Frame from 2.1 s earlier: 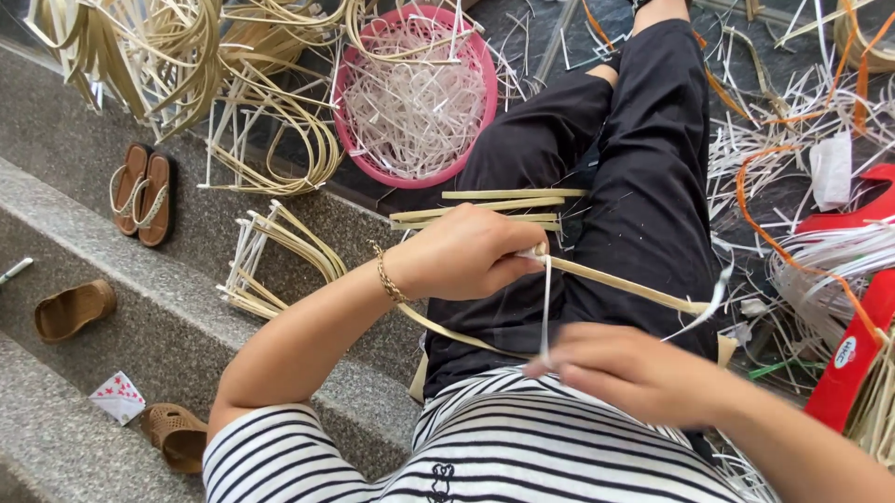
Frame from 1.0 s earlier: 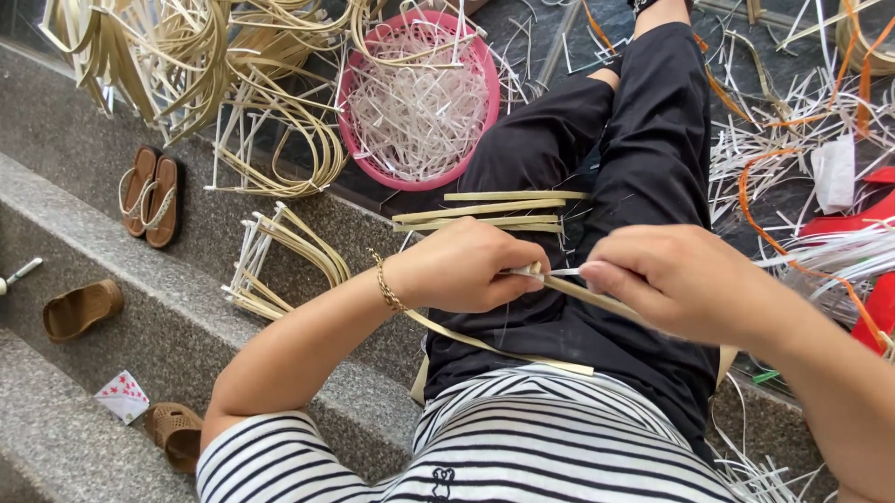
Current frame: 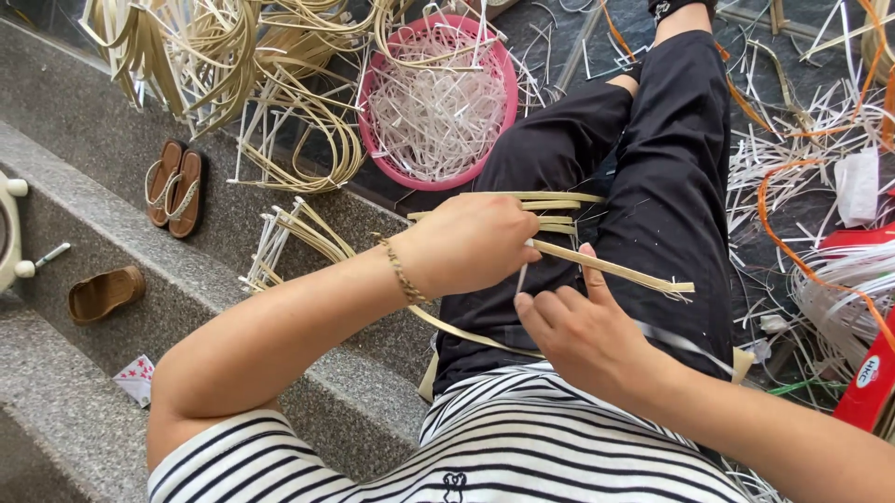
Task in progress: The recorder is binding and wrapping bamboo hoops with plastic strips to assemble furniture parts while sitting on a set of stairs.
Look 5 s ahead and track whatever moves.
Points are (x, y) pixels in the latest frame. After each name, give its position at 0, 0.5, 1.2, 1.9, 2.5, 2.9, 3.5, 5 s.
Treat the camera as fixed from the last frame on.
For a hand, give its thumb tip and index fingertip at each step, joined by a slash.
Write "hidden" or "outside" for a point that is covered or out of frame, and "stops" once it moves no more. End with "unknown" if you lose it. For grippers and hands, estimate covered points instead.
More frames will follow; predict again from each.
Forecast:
bamboo hoop with crossbar: (566, 254) (584, 292) (589, 284) (588, 282) (589, 293) (588, 274) (595, 285) (594, 294)
white plastic binding strip: (522, 279) (561, 268) (564, 264) (583, 244) (587, 250) (590, 244) (601, 251) (608, 261)
left hand: (529, 270)/(507, 252) (542, 292)/(530, 277) (549, 286)/(546, 267) (560, 277)/(549, 259) (558, 288)/(537, 273) (553, 262)/(540, 257) (565, 288)/(550, 275) (564, 293)/(549, 284)
right hand: (551, 325)/(528, 295) (573, 258)/(574, 273) (563, 269)/(558, 274) (608, 228)/(604, 250) (614, 228)/(605, 248) (618, 238)/(616, 261) (632, 241)/(617, 251) (629, 261)/(632, 275)

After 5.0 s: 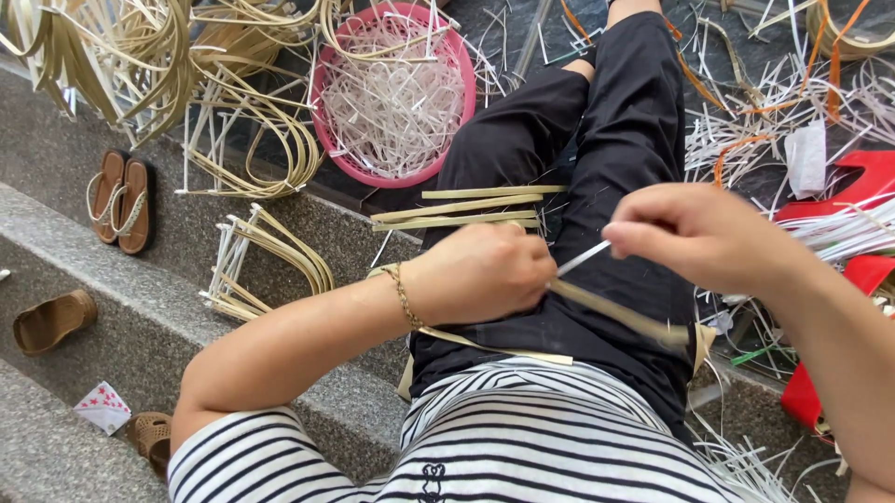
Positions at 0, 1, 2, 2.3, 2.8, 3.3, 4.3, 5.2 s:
bamboo hoop with crossbar: (573, 292) (567, 287) (558, 273) (565, 295) (564, 279) (573, 298) (570, 300) (559, 299)
white plastic binding strip: (585, 257) (576, 251) (567, 290) (547, 283) (552, 306) (550, 316) (559, 259) (564, 251)
left hand: (543, 293)/(528, 285) (537, 287)/(522, 280) (516, 271)/(499, 271) (540, 307)/(525, 290) (529, 281)/(513, 279) (533, 281)/(518, 284) (537, 296)/(530, 293) (533, 297)/(526, 292)
right hand: (605, 256)/(609, 269) (588, 264)/(577, 273) (579, 298)/(569, 298) (549, 296)/(527, 289) (572, 336)/(560, 344) (552, 336)/(537, 335) (564, 290)/(561, 296) (573, 261)/(570, 271)

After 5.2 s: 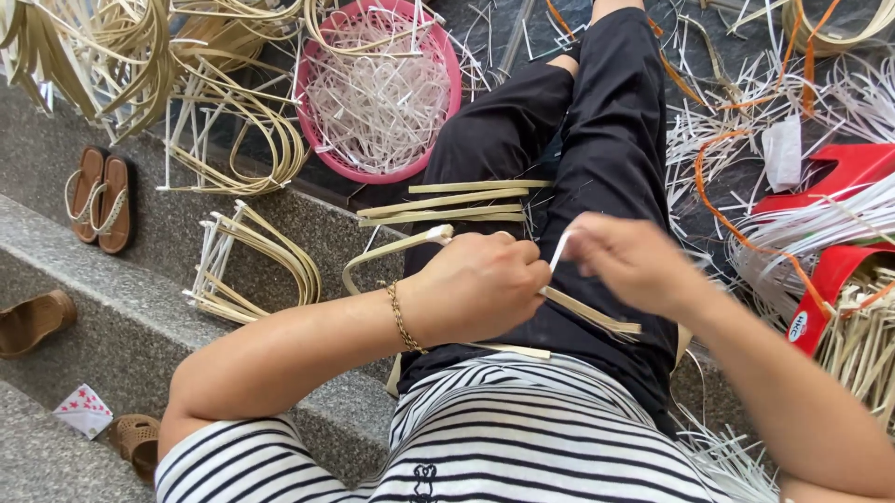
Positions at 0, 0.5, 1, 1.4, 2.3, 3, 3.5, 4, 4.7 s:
bamboo hoop with crossbar: (557, 296) (559, 297) (560, 318) (554, 273) (562, 299) (439, 233) (441, 233) (444, 238) (434, 233)
white plastic binding strip: (561, 247) (568, 258) (555, 298) (550, 292) (541, 316) (561, 294) (543, 312) (551, 301) (547, 304)
left hand: (530, 294)/(523, 289) (526, 296)/(520, 293) (545, 325)/(528, 303) (520, 280)/(510, 276) (540, 291)/(525, 286) (526, 280)/(519, 278) (536, 285)/(524, 282) (543, 295)/(534, 295) (540, 285)/(523, 280)
right hand: (570, 257)/(567, 267) (580, 248)/(579, 259) (556, 288)/(541, 308) (573, 323)/(560, 331) (539, 346)/(523, 352) (579, 300)/(575, 307) (552, 347)/(535, 347) (548, 309)/(539, 315) (562, 335)/(544, 334)

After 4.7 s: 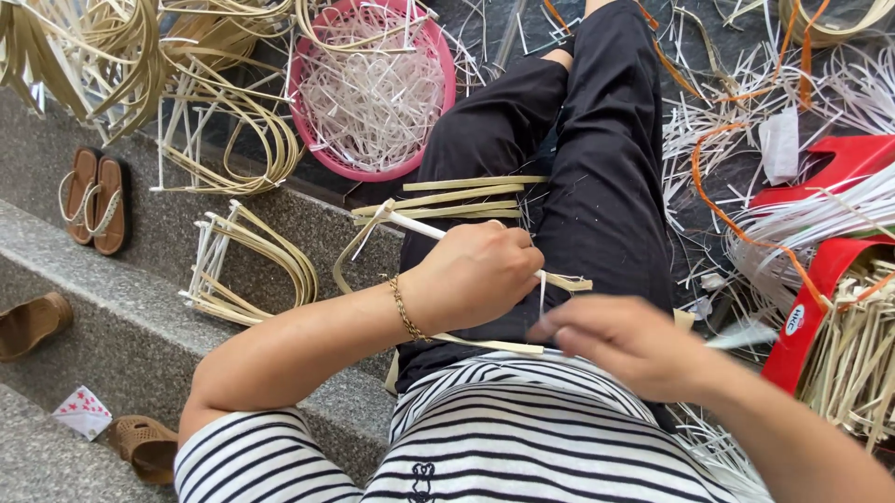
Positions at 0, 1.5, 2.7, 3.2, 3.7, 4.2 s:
bamboo hoop with crossbar: (427, 231) (431, 231) (430, 218) (381, 170) (382, 209) (392, 225)
white plastic binding strip: (541, 300) (560, 266) (559, 279) (505, 99) (511, 147) (532, 173)
left hand: (534, 281)/(517, 276) (537, 296)/(525, 290) (542, 267)/(524, 263) (507, 201)/(512, 186) (490, 218)/(499, 209) (497, 248)/(512, 231)
right hand: (557, 331)/(538, 330) (559, 279)/(554, 292) (574, 292)/(568, 303) (564, 273)/(564, 251) (553, 258)/(538, 240) (517, 268)/(508, 238)

